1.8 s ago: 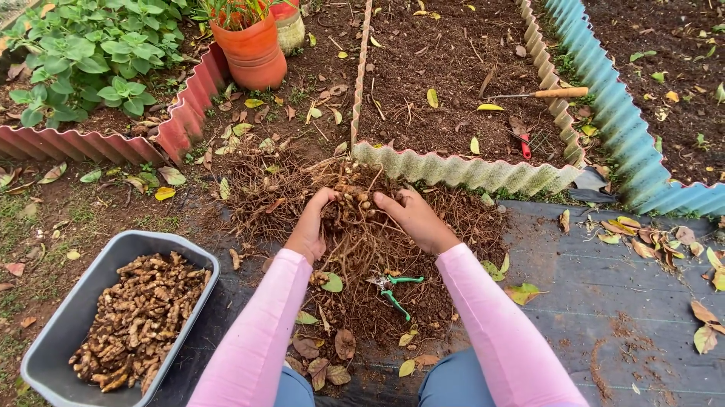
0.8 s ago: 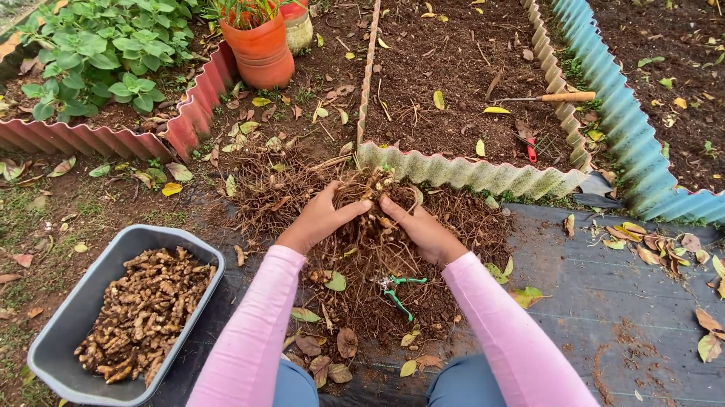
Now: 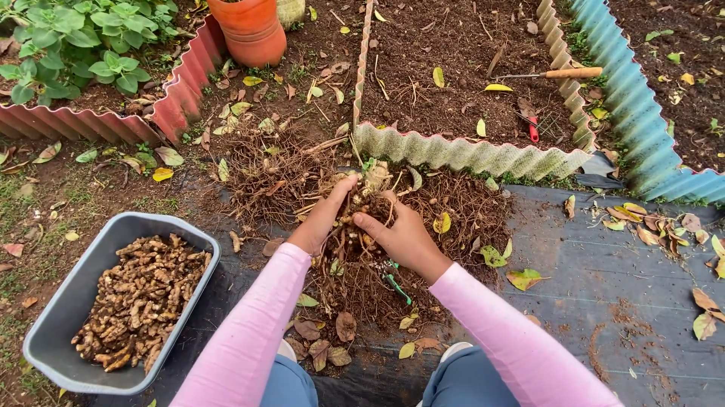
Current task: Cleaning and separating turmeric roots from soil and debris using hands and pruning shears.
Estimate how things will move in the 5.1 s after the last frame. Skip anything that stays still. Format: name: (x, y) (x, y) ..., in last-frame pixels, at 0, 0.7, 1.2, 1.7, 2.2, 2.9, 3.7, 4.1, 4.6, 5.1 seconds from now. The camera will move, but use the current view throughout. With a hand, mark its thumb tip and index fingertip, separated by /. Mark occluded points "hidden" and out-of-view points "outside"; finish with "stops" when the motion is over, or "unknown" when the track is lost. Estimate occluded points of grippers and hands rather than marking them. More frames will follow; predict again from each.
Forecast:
turmeric root clump with cut stalk: (365, 209) (371, 205) (363, 212) (363, 217) (364, 227) (361, 234) (363, 217) (359, 221) (359, 210) (319, 192)
left hand: (351, 179)/(358, 188) (356, 176)/(364, 182) (365, 194)/(367, 191) (357, 199)/(366, 196) (358, 205)/(364, 215) (360, 214)/(368, 216) (362, 205)/(357, 203) (354, 201)/(352, 198) (350, 187)/(347, 197) (314, 176)/(295, 187)
right hand: (358, 219)/(382, 193) (375, 230)/(394, 186) (352, 250)/(372, 203) (352, 259)/(376, 214) (355, 273)/(373, 220) (360, 283)/(369, 224) (371, 249)/(378, 227) (383, 251)/(377, 211) (390, 237)/(386, 204) (415, 218)/(412, 200)

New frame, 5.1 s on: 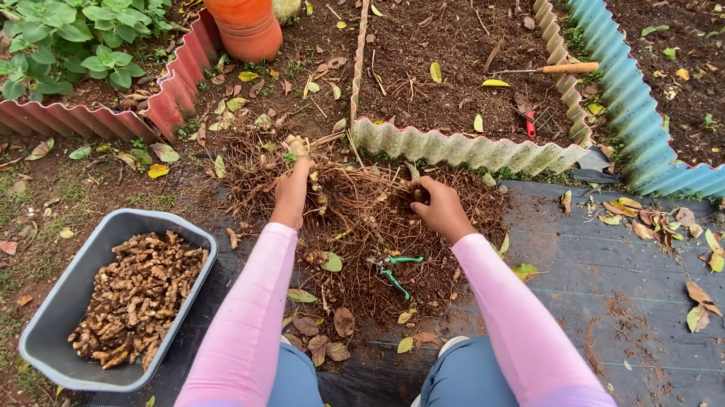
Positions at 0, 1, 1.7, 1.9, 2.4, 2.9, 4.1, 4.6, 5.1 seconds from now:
turmeric root clump with cut stalk: (317, 181) (347, 181) (351, 177) (348, 173) (352, 178) (349, 180) (329, 176) (307, 169) (319, 169)
finger-shaped turmeric piece: hidden hidden hidden hidden hidden hidden hidden (357, 195) (366, 226)
left hand: (312, 164)/(292, 176) (324, 163)/(327, 169) (345, 168)/(341, 163) (331, 157)/(334, 156) (345, 179)/(353, 168) (313, 155)/(333, 166) (287, 153)/(309, 161) (246, 159)/(259, 161) (265, 161)/(265, 167)
right hand: (413, 207)/(411, 188) (392, 177)/(376, 181) (391, 175)/(394, 167) (386, 182)/(386, 167) (395, 179)/(392, 177) (359, 193)/(376, 193) (364, 203)/(385, 168) (380, 199)/(375, 192) (382, 189)/(374, 182)

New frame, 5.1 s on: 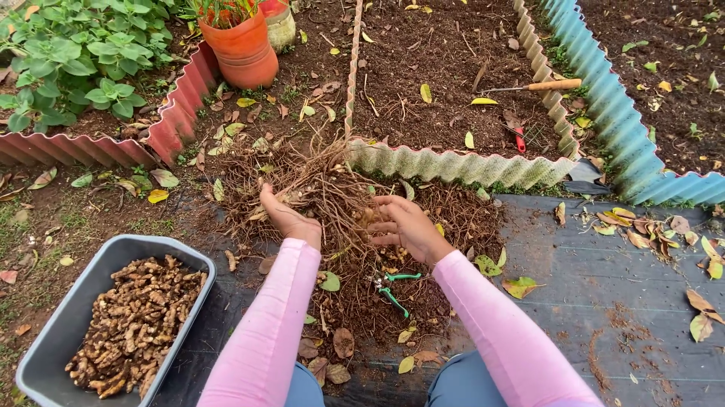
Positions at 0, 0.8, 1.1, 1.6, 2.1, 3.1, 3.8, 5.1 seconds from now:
turmeric root clump with cut stalk: (317, 190) (339, 188) (352, 194) (337, 195) (342, 197) (342, 196) (343, 201) (359, 201)
finger-shaped turmeric piece: (363, 244) (377, 293) stops
left hand: (264, 184)/(265, 189) (290, 172)/(312, 177) (312, 164)/(332, 176) (312, 173)/(320, 175) (325, 175)/(328, 176) (331, 171)/(332, 184) (333, 169)/(331, 173) (365, 185)/(363, 193)
right hand: (378, 207)/(371, 201) (361, 218)/(368, 185) (357, 223)/(368, 191) (382, 222)/(370, 204) (367, 221)/(373, 210) (356, 220)/(365, 202) (364, 223)/(372, 207) (375, 191)/(363, 201)

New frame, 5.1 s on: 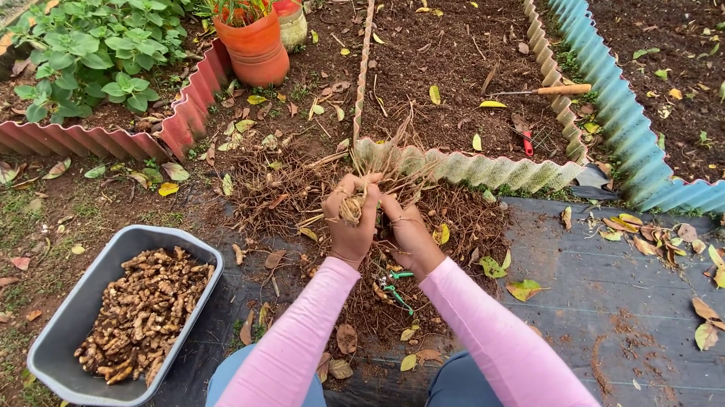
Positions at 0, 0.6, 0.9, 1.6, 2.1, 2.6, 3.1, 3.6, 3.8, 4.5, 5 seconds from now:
turmeric root clump with cut stalk: (366, 201) (362, 197) (360, 195) (317, 190) (332, 192) (342, 197) (338, 199) (324, 194) (326, 197) (328, 197) (359, 200)
left hand: (373, 185)/(371, 193) (365, 177)/(368, 199) (361, 174)/(373, 190) (258, 169)/(273, 177) (304, 164)/(328, 182) (323, 166)/(334, 198) (293, 172)/(313, 187) (289, 169)/(291, 175) (310, 168)/(325, 188) (341, 190)/(335, 186) (374, 192)/(371, 192)
right hand: (382, 191)/(370, 201) (382, 197)/(375, 201) (381, 201)/(377, 201) (395, 192)/(388, 196) (364, 206)/(363, 190) (356, 219)/(367, 207) (392, 184)/(389, 190) (422, 189)/(422, 189) (409, 215)/(410, 218) (378, 216)/(380, 231) (367, 208)/(370, 218)

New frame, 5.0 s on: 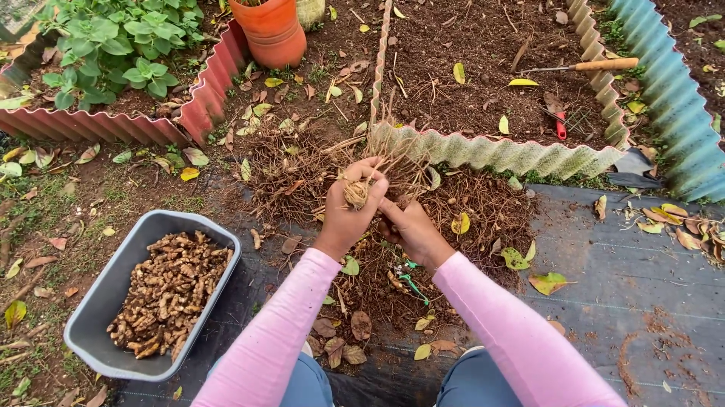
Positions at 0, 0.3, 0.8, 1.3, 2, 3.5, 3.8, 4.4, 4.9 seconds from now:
turmeric root clump with cut stalk: (372, 188) (366, 188) (355, 179) (345, 185) (260, 141) (277, 163) stops
green-handled pruning shears: (409, 275) (409, 275) (409, 275) (409, 275) (409, 275) (409, 275) (413, 268) (500, 175) (417, 177)
soil-covered turmeric cluster: hidden hidden hidden (431, 202) (452, 212) (421, 230) stops
small turmeric piece with rootlets: hidden hidden hidden hidden (340, 256) (340, 256) (344, 259) (288, 117) (362, 157)
left hand: (384, 183)/(381, 182) (379, 183)/(379, 184) (328, 159)/(342, 172) (291, 160)/(309, 183) (190, 118)/(197, 130) (330, 248)/(334, 248) (329, 248)/(335, 244) (281, 124)/(277, 124) (362, 171)/(366, 169)
right hand: (378, 199)/(381, 208) (374, 204)/(377, 214) (377, 201)/(379, 200) (423, 180)/(424, 182) (453, 191)/(449, 187) (413, 290)/(417, 249) (416, 285)/(421, 249) (487, 197)/(489, 188) (416, 210)/(413, 175)

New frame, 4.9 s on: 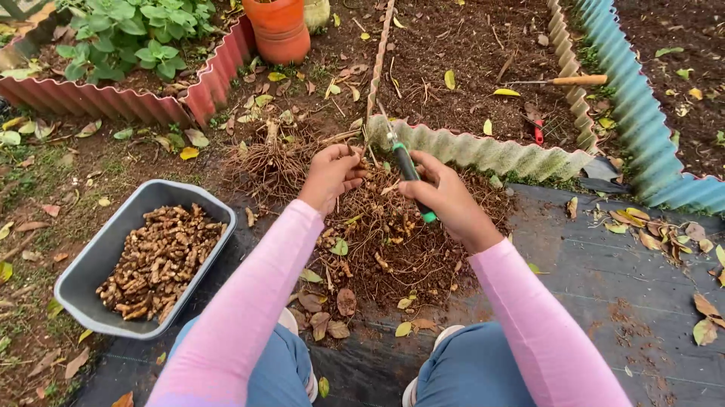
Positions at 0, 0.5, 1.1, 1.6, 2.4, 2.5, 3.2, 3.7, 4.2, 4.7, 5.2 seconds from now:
green-handled pruning shears: (403, 161) (393, 192) (387, 197) (395, 190) (392, 199) (394, 200) (402, 202) (400, 203) (396, 211) (397, 214) (413, 201)
small turmeric piece with rootlets: (356, 154) (356, 166) (357, 165) (359, 166) (364, 181) (363, 181) (362, 179) (364, 183) (361, 195) (363, 198) (367, 199)
left hand: (355, 157)/(359, 155) (349, 162)/(350, 151) (351, 164)/(350, 160) (351, 167)/(356, 162) (359, 179)/(362, 170) (356, 182)/(360, 173) (358, 175)/(364, 165) (359, 178)/(365, 168) (352, 190)/(363, 183) (353, 192)/(366, 187) (358, 192)/(369, 188)
right hand: (401, 184)/(400, 158) (395, 224)/(404, 181) (390, 227)/(401, 187) (401, 226)/(411, 177) (405, 234)/(410, 182) (407, 233)/(411, 180) (414, 238)/(419, 187) (413, 236)/(417, 185) (414, 246)/(408, 189) (414, 248)/(406, 194) (414, 230)/(420, 184)

